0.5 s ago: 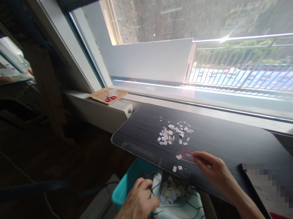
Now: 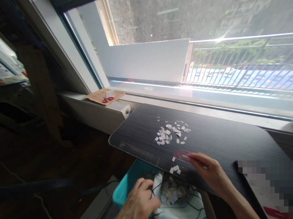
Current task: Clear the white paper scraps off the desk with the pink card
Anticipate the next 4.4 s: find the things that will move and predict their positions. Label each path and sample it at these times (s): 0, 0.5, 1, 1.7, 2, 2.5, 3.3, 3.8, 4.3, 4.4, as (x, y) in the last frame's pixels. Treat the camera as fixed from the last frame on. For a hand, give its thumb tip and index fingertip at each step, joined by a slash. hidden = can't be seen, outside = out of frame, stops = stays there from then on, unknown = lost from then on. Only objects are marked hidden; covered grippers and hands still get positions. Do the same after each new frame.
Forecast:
translucent pink card: (182, 156) (187, 171) (185, 165) (184, 144) (185, 148) (185, 165) (179, 158) (169, 144) (175, 149) (176, 148)
left hand: (161, 216)/(157, 207) (159, 218)/(157, 209) (160, 215)/(157, 208) (160, 203)/(158, 207) (163, 205)/(158, 207) (163, 204)/(160, 206) (164, 207)/(159, 207) (163, 205)/(154, 207) (160, 204)/(158, 209) (160, 205)/(158, 210)
right hand: (192, 160)/(188, 160) (195, 172)/(193, 174) (195, 166)/(191, 167) (191, 145)/(188, 144) (193, 150)/(189, 149) (193, 164)/(189, 166) (187, 159)/(183, 158) (176, 146)/(173, 147) (183, 151)/(179, 151) (183, 151)/(179, 151)

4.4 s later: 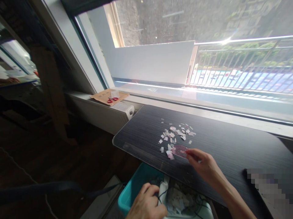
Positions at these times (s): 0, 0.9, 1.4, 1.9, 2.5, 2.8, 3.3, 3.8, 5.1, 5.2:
translucent pink card: (180, 151) (176, 149) (176, 148) (170, 158) (183, 153) (184, 154) (184, 155) (191, 156) (181, 158) (183, 158)
teal waste bin with liner: (163, 198) (163, 198) (162, 198) (164, 199) (164, 200) (163, 199) (162, 200) (165, 200) (172, 203) (170, 202)
left hand: (164, 210)/(162, 215) (167, 211)/(161, 214) (166, 211)/(160, 215) (169, 214)/(161, 213) (168, 214)/(163, 215) (166, 214)/(163, 216) (166, 214)/(163, 214) (168, 214)/(164, 215) (173, 216)/(169, 217) (171, 216)/(166, 216)
right hand: (188, 155)/(184, 154) (183, 152)/(179, 151) (183, 152)/(179, 152) (179, 160)/(175, 163) (191, 157)/(188, 156) (192, 158)/(188, 158) (192, 159)/(188, 158) (200, 161)/(196, 160) (190, 161)/(185, 162) (191, 161)/(187, 162)

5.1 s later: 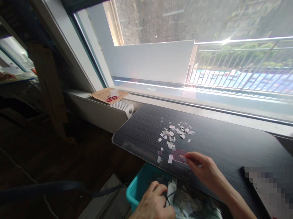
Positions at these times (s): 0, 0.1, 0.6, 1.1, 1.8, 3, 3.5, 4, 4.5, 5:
translucent pink card: (180, 156) (182, 156) (188, 154) (184, 159) (192, 167) (171, 158) (170, 157) (169, 155) (167, 152) (166, 165)
teal waste bin with liner: (171, 200) (169, 198) (165, 196) (164, 196) (165, 196) (162, 195) (171, 198) (172, 198) stops
left hand: (172, 212)/(167, 213) (169, 213)/(165, 213) (168, 214)/(162, 213) outside/(162, 211) outside/(161, 211) outside/(160, 212) (174, 217)/(167, 213) (173, 218)/(169, 214) (175, 218)/(170, 212) (176, 217)/(168, 214)
right hand: (188, 159)/(184, 160) (190, 159)/(186, 160) (196, 158)/(192, 158) (193, 162)/(189, 163) (202, 172)/(198, 173) (180, 160)/(177, 162) (178, 159)/(174, 161) (177, 157)/(173, 159) (175, 155)/(172, 158) (174, 166)/(171, 171)

